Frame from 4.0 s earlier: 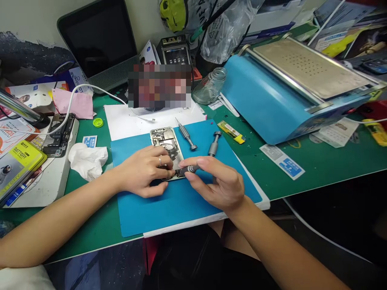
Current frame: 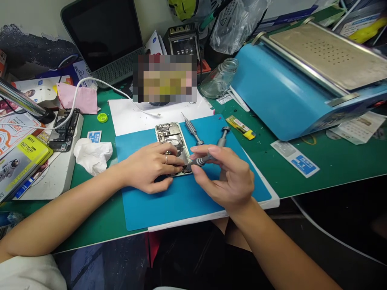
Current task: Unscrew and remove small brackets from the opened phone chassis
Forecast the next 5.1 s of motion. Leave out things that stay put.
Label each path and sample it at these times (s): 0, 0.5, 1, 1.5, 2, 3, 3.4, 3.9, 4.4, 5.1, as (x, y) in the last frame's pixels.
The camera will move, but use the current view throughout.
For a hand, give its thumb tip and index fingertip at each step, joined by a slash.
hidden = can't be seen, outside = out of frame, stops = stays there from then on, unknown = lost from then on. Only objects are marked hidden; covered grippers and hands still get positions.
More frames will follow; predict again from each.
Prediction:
gray precision screwdriver: (201, 161) (208, 159) (214, 153) (240, 148) (229, 160) (200, 179) (200, 177) (200, 177) stops
left hand: (173, 181)/(183, 177) (174, 182)/(184, 177) (175, 184)/(183, 176) (173, 186)/(186, 173) (172, 191)/(183, 178) (173, 189)/(181, 180) (174, 189)/(181, 179) (175, 187)/(184, 179) (177, 187)/(184, 181) (178, 190)/(185, 182)
right hand: (192, 167)/(212, 150) (197, 167)/(224, 146) (201, 162)/(228, 140) (230, 151)/(277, 124) (209, 159)/(219, 144) (184, 173)/(180, 163) (184, 173)/(183, 166) (185, 173)/(183, 169) stops

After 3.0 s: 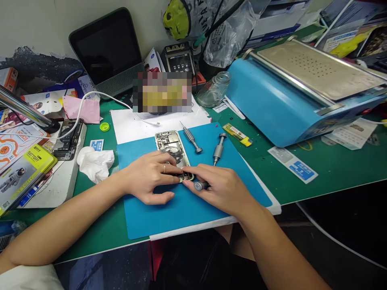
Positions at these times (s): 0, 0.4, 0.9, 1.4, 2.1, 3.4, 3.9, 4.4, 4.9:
gray precision screwdriver: (201, 185) (201, 183) (200, 184) (198, 184) (198, 185) (201, 184) (178, 177) (151, 149) (235, 159)
small black and silver phone bracket: (187, 176) (187, 175) (187, 176) (187, 176) (187, 177) (188, 174) (167, 168) (143, 147) (144, 146)
left hand: (174, 196)/(182, 187) (175, 196)/(182, 185) (176, 194)/(184, 186) (177, 194)/(185, 188) (179, 197)/(186, 189) (178, 188)/(188, 177) (133, 129)/(138, 142) (121, 131)/(129, 145) (166, 156)/(147, 166)
right hand: (185, 179)/(181, 170) (185, 180)/(183, 173) (186, 180)/(183, 175) (187, 180)/(183, 175) (188, 180)/(183, 175) (188, 176)/(183, 170) (170, 171)/(164, 165) (148, 149)/(146, 145) (229, 160)/(214, 156)

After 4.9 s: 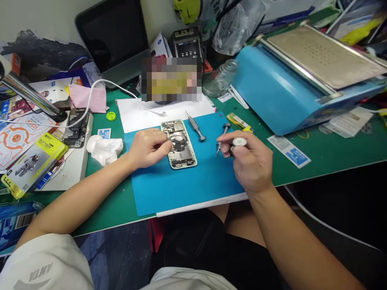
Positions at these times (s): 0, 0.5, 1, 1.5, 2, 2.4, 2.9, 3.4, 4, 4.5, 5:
gray precision screwdriver: (238, 143) (262, 151) (244, 152) (206, 158) (209, 160) (211, 159) (215, 160) (222, 121) (206, 120) (195, 122) (195, 122)
gray precision screwdriver: (224, 134) (224, 134) (224, 134) (224, 134) (224, 134) (224, 134) (224, 134) (224, 134) (224, 134) (220, 138) (256, 145)
left hand: (173, 142)/(155, 152) (183, 173)/(159, 165) (183, 169)/(158, 165) (187, 170)/(156, 163) (187, 172)/(160, 160) stops
right hand: (233, 144)/(218, 141) (275, 141)/(246, 162) (223, 153)/(222, 153) (204, 158)/(190, 150) (206, 159)/(193, 157) (207, 159)/(194, 158) (212, 159)/(199, 154) (221, 124)/(214, 122) (212, 128)/(198, 125) (225, 139)/(210, 136) (246, 149)/(247, 138)

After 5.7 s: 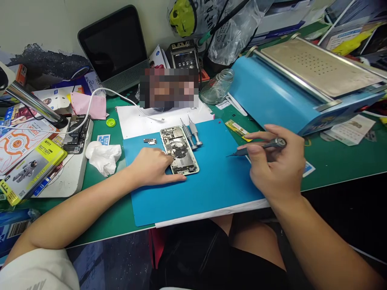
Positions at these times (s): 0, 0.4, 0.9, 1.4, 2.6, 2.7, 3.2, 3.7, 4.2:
gray precision screwdriver: (259, 147) (256, 144) (264, 143) (257, 147) (195, 153) (192, 156) (192, 155) (193, 153) (195, 152)
left hand: (186, 179)/(161, 170) (186, 179)/(161, 170) (186, 176)/(159, 168) (187, 177)/(160, 169) (175, 165)/(163, 170) stops
right hand: (244, 147)/(262, 125) (233, 153)/(269, 124) (234, 152)/(284, 124) (232, 155)/(278, 128) (186, 165)/(202, 145) (184, 165)/(197, 146) (185, 164)/(197, 145) (184, 164)/(197, 145) (183, 161)/(199, 139)

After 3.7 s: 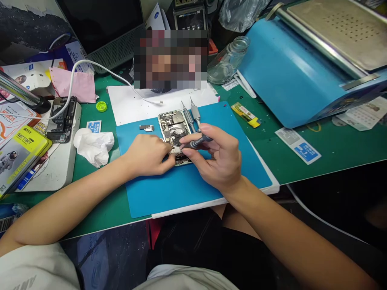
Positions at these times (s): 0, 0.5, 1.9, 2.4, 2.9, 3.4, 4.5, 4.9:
right hand: (182, 154)/(200, 131) (181, 151)/(202, 125) (187, 152)/(197, 132) (188, 150)/(198, 130) (187, 151)/(198, 130) (196, 148)/(201, 126) (189, 150)/(208, 129) (189, 151)/(203, 129)

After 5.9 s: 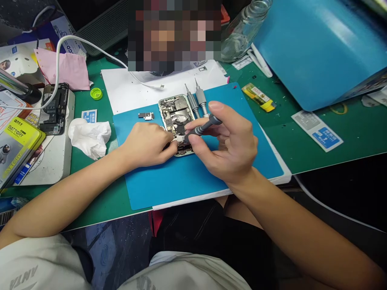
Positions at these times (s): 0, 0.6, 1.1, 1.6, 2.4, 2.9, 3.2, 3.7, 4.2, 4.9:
gray precision screwdriver: (201, 128) (204, 127) (217, 120) (215, 120) (225, 118) (214, 120) (210, 124) (208, 120) (205, 123) (211, 123)
left hand: (174, 142)/(159, 150) (173, 139)/(158, 148) (179, 142)/(172, 139) (178, 140)/(171, 143) (154, 141)/(144, 142) (168, 153)/(155, 143) (176, 163)/(169, 152) (171, 160)/(168, 150) (170, 159)/(169, 149) (170, 162)/(182, 151)
right hand: (190, 138)/(215, 107) (190, 140)/(218, 107) (201, 135)/(244, 90) (199, 136)/(237, 91) (210, 130)/(244, 88) (198, 136)/(223, 96) (194, 137)/(217, 100) (195, 135)/(214, 98) (193, 136)/(212, 98) (199, 134)/(222, 97)

